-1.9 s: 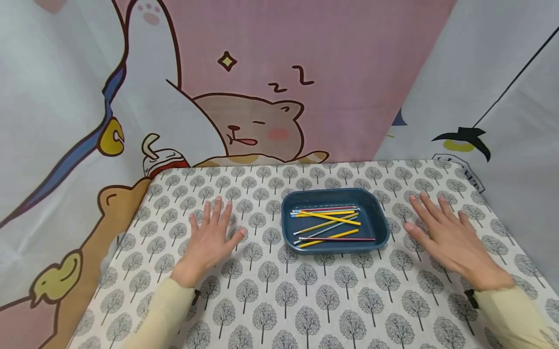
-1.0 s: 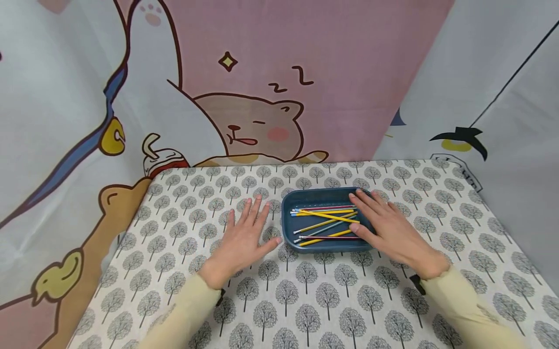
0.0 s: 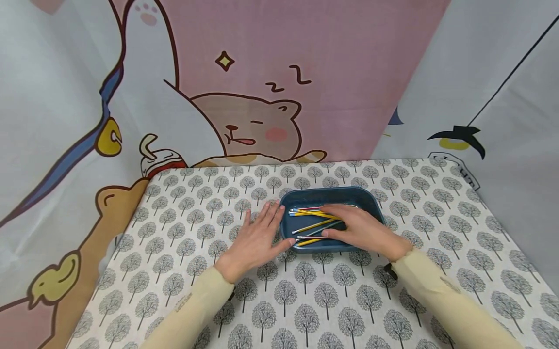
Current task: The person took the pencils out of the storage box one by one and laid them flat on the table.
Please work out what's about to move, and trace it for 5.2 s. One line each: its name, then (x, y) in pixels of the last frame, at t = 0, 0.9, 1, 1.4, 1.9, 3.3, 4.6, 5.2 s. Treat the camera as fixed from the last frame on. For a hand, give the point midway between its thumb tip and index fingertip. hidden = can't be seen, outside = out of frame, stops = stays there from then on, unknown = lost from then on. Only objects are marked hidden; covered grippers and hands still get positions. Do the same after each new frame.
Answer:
red paintbrush pencil: (334, 238) (334, 237) (334, 237) (334, 238) (336, 233) (402, 198) (413, 206) (413, 208)
right hand: (327, 222) (323, 239) (323, 240) (325, 240) (326, 231) (396, 198) (401, 206) (401, 209)

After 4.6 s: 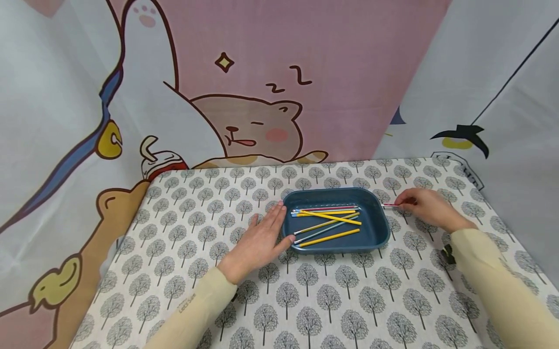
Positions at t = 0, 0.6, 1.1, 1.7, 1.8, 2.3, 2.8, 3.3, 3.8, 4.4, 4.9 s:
right hand: (404, 207) (404, 209) (403, 210) (405, 206) (406, 202) (382, 188) (347, 189) (321, 200) (309, 207) (312, 214) (315, 217)

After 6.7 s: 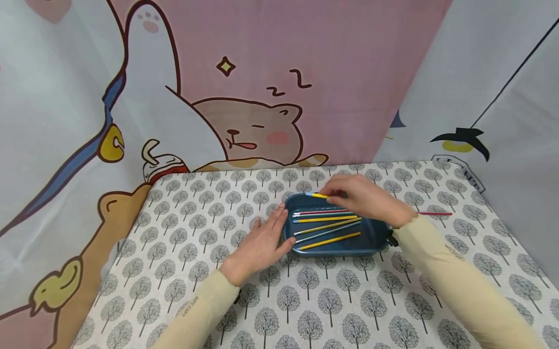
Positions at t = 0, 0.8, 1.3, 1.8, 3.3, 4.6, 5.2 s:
yellow paintbrush pencil: (344, 201) (376, 196) (398, 198) (412, 200) (420, 215) stops
right hand: (330, 200) (363, 195) (385, 197) (402, 199) (413, 215) (405, 220) (405, 219)

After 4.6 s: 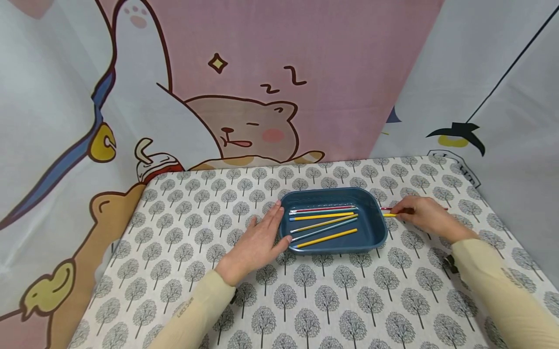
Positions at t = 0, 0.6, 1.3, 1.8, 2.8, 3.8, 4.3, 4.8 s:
right hand: (401, 216) (401, 216) (403, 212) (400, 199) (336, 197) (309, 208) (305, 213) (310, 215)

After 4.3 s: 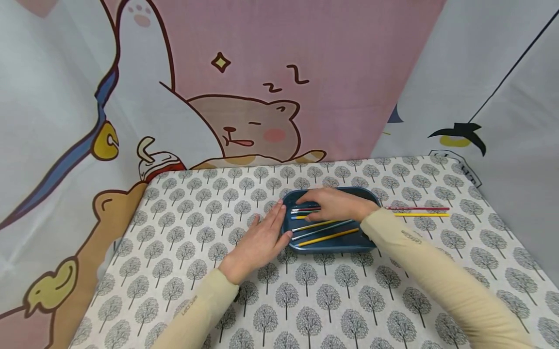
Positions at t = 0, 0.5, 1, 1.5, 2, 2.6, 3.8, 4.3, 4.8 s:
red paintbrush pencil: (323, 208) (323, 208) (325, 212) (327, 213) (328, 214) (329, 215) (334, 204) (336, 201) (340, 199)
right hand: (307, 212) (312, 214) (314, 216) (315, 218) (317, 219) (317, 218) (320, 206) (322, 202) (325, 198)

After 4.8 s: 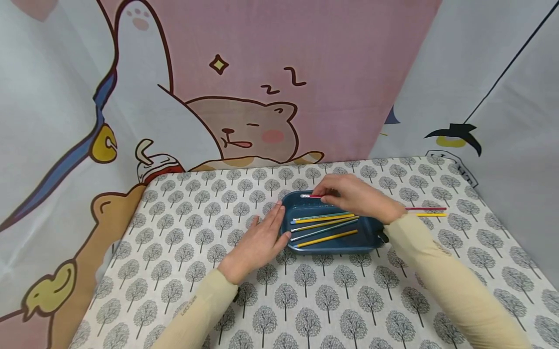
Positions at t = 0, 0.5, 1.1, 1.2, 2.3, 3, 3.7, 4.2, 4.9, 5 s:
red paintbrush pencil: (338, 199) (347, 197) (362, 195) (365, 195) (401, 198) (416, 206) (416, 214) (415, 218) stops
right hand: (323, 199) (332, 197) (349, 196) (352, 196) (389, 199) (405, 206) (407, 217) (402, 221) stops

